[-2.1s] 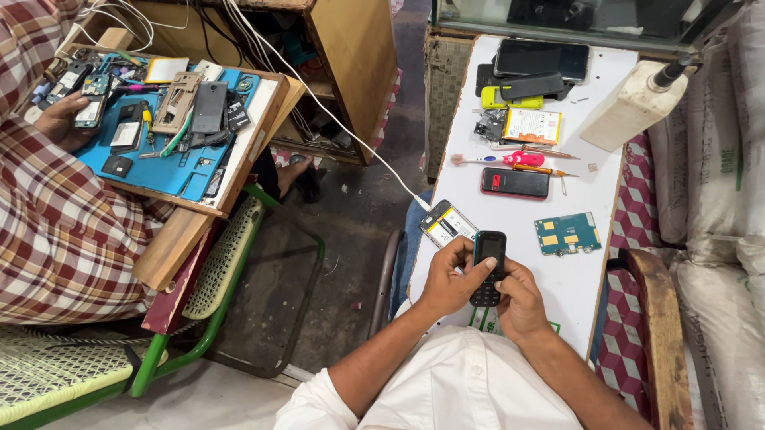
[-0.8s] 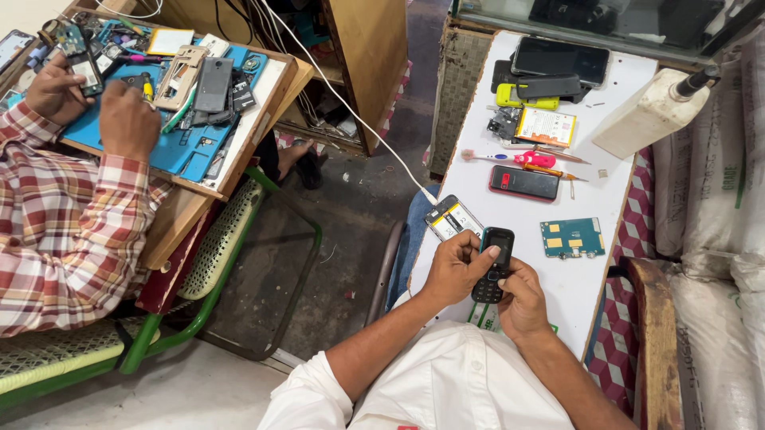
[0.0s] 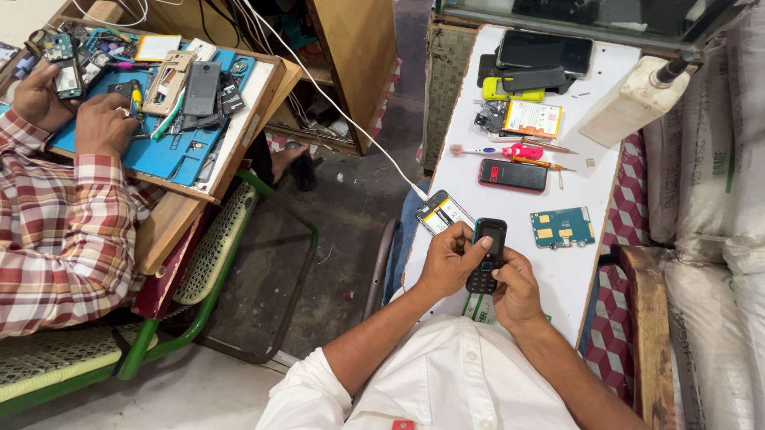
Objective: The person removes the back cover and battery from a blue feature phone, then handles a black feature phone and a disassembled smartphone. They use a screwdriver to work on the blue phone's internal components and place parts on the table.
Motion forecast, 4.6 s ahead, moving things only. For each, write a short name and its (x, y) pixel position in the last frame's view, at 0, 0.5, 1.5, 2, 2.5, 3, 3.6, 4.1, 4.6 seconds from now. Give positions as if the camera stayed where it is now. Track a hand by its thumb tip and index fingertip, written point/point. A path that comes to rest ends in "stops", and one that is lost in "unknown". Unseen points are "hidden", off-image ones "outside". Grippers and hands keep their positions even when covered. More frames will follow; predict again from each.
blue feature phone with black front: (486, 256) (485, 255) (487, 253) (488, 252) (488, 250) (486, 248) (517, 254) (535, 253) (541, 245)
small white and green battery: hidden hidden hidden hidden hidden hidden hidden (526, 267) (510, 251)
left hand: (487, 241)/(476, 251) (487, 241)/(477, 249) (489, 239)/(480, 247) (489, 239)/(477, 248) (487, 239)/(475, 246) (484, 236)/(474, 245) (519, 267)/(509, 243) (526, 270)/(527, 239) (513, 251)/(500, 241)
right hand: (497, 272)/(481, 252) (498, 273)/(481, 252) (500, 270)/(485, 248) (501, 270)/(484, 248) (502, 272)/(484, 249) (498, 277)/(500, 240) (517, 287)/(526, 239) (555, 283)/(536, 241) (561, 269)/(542, 238)

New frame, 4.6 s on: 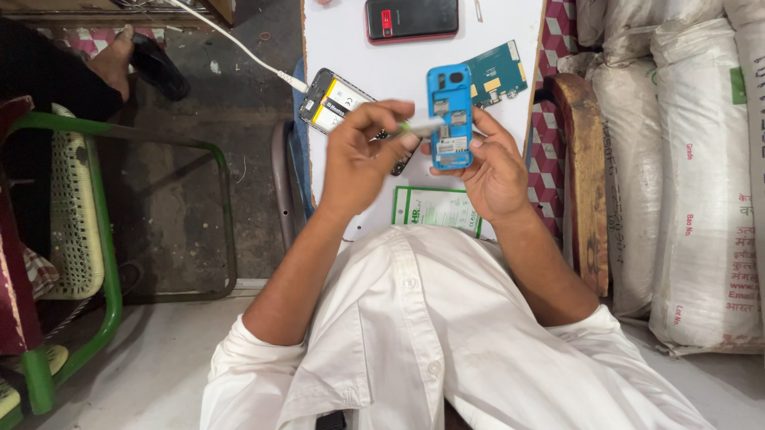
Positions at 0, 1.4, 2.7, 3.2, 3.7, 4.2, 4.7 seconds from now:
blue feature phone with black front: (449, 117) (423, 184) (385, 177) (420, 179) (435, 187) stops
small white and green battery: (418, 127) (402, 96) stops
disassembled smartphone: (349, 113) (349, 113) (349, 113) (349, 113) (349, 113) (363, 137) (384, 122)
copper precision screwdriver: hidden hidden hidden (492, 105) (448, 183) (400, 164) (391, 151)
white charging cable: (237, 45) (237, 45) (237, 45) (237, 45) (237, 45) outside outside
left hand: (415, 139)/(397, 130) (408, 205)/(423, 150) (388, 195)/(372, 151) (416, 209)/(409, 163) (425, 217)/(417, 170) (319, 110)/(261, 91) (344, 83)/(343, 80)
right hand: (476, 143)/(450, 106) (443, 172)/(426, 167) outside (474, 99)/(487, 97) (444, 169)/(439, 159) (383, 174)/(398, 149) (380, 166)/(392, 133)

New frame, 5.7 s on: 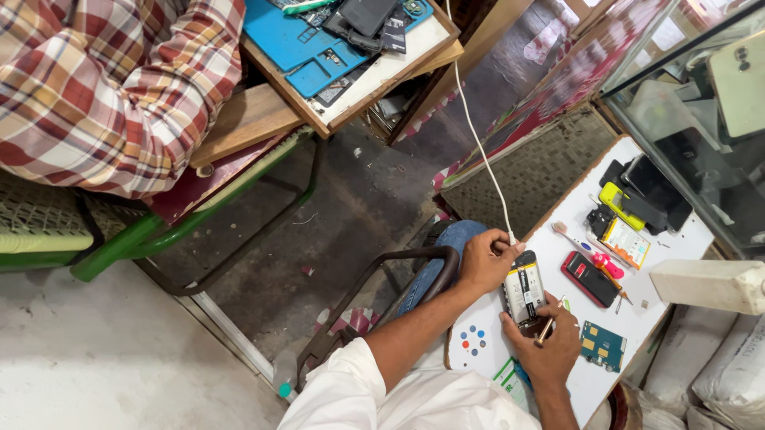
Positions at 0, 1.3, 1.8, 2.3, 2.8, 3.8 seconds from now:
disassembled smartphone: (526, 295) (502, 286) (511, 288) (505, 295) (503, 291) (487, 256)
copper precision screwdriver: (547, 326) (568, 327) (609, 356) (611, 359) (622, 387) (614, 351)
left hand: (522, 247)/(513, 248) (520, 265)/(521, 268) (520, 268)/(529, 275) (509, 280)/(515, 288) (533, 304)/(535, 311) (513, 265)/(511, 262)
right hand: (505, 317)/(541, 312) (521, 331)/(563, 320) (579, 334)/(602, 344) (583, 343)/(602, 351) (603, 357)/(625, 369) (598, 335)/(614, 332)

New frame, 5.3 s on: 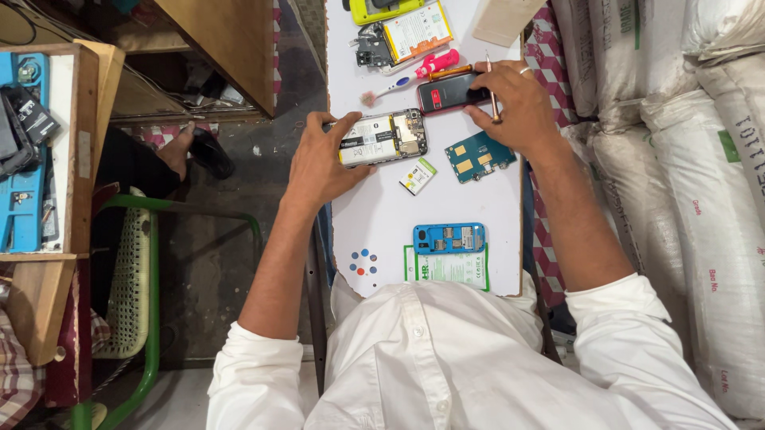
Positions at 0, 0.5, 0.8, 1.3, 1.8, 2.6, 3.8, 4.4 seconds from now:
disassembled smartphone: (377, 139) (388, 131) (404, 128) (416, 131) (411, 151) (391, 140) (388, 123) (385, 126)
black and red feature phone: (453, 92) (462, 93) (434, 89) (424, 100) (416, 118) (448, 112) (434, 109) (433, 108)
copper precision screwdriver: (493, 91) (512, 84) (489, 77) (493, 98) (486, 165) (495, 125) (465, 139) (499, 127)
left hand: (371, 173)/(356, 114) (384, 170)/(368, 111) (395, 161)/(384, 100) (407, 159)/(378, 106) (421, 191)/(402, 157) (398, 174)/(373, 146) (412, 167)/(395, 138) (399, 188)/(385, 156)
right hand: (470, 109)/(480, 89) (472, 112)/(494, 87) (449, 105)/(471, 81) (451, 109)/(473, 89) (455, 170)/(468, 158) (456, 142)/(479, 125) (431, 153)/(453, 128) (476, 128)/(485, 121)

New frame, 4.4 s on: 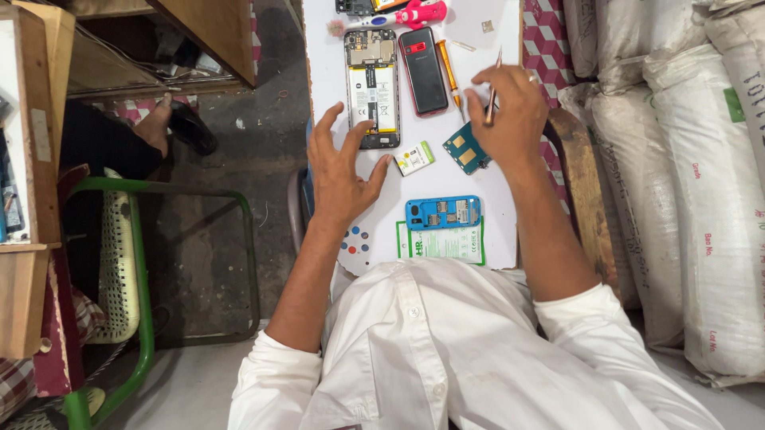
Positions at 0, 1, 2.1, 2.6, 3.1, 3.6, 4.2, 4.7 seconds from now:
blue feature phone with black front: (443, 213) (443, 213) (443, 213) (443, 213) (424, 202) (424, 203) (424, 201) (425, 211)
black and red feature phone: (422, 70) (428, 62) (429, 89) stops
copper precision screwdriver: (494, 90) (475, 65) (500, 92) (501, 157) (457, 205) (473, 211) (472, 209) (461, 211)
left hand: (388, 160)/(371, 126) (451, 102)/(423, 36) (379, 159)/(371, 118) (379, 151)/(368, 119) (405, 210)/(391, 169) (403, 228)/(384, 180) (395, 217)/(380, 179) (376, 209)/(379, 182)
right hand: (469, 91)/(478, 83) (473, 70)/(481, 54) (473, 94)/(485, 84) (469, 170)/(478, 154) (435, 224)/(442, 203) (425, 226)/(455, 212) (424, 226)/(453, 209) (424, 233)/(447, 210)

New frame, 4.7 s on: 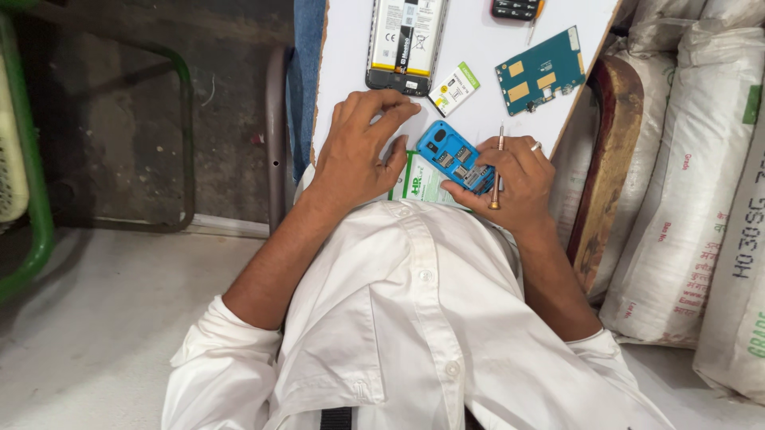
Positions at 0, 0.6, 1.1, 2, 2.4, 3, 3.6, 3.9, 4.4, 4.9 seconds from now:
blue feature phone with black front: (458, 158) (456, 160) (453, 157) (444, 160) (442, 162) (442, 158) (449, 173) (440, 167) (449, 165) (450, 166)
copper precision screwdriver: (497, 167) (499, 169) (558, 142) (471, 119) (462, 131) (452, 135) (455, 134) (447, 139) (455, 140) (468, 145)
left hand: (400, 142)/(416, 109) (403, 142)/(416, 114) (429, 167)/(425, 124) (432, 177)/(431, 134) (433, 176)/(432, 136) (436, 176)/(435, 137) (438, 179)/(436, 142) (440, 180)/(440, 141) stops
right hand: (444, 182)/(482, 162) (441, 188)/(482, 161) (526, 145)/(518, 129) (449, 127)/(496, 110) (442, 133)/(478, 128) (443, 135)/(462, 130) (441, 136)/(467, 131) (440, 144)/(466, 135) (446, 140)/(467, 131) (453, 134)/(475, 128)

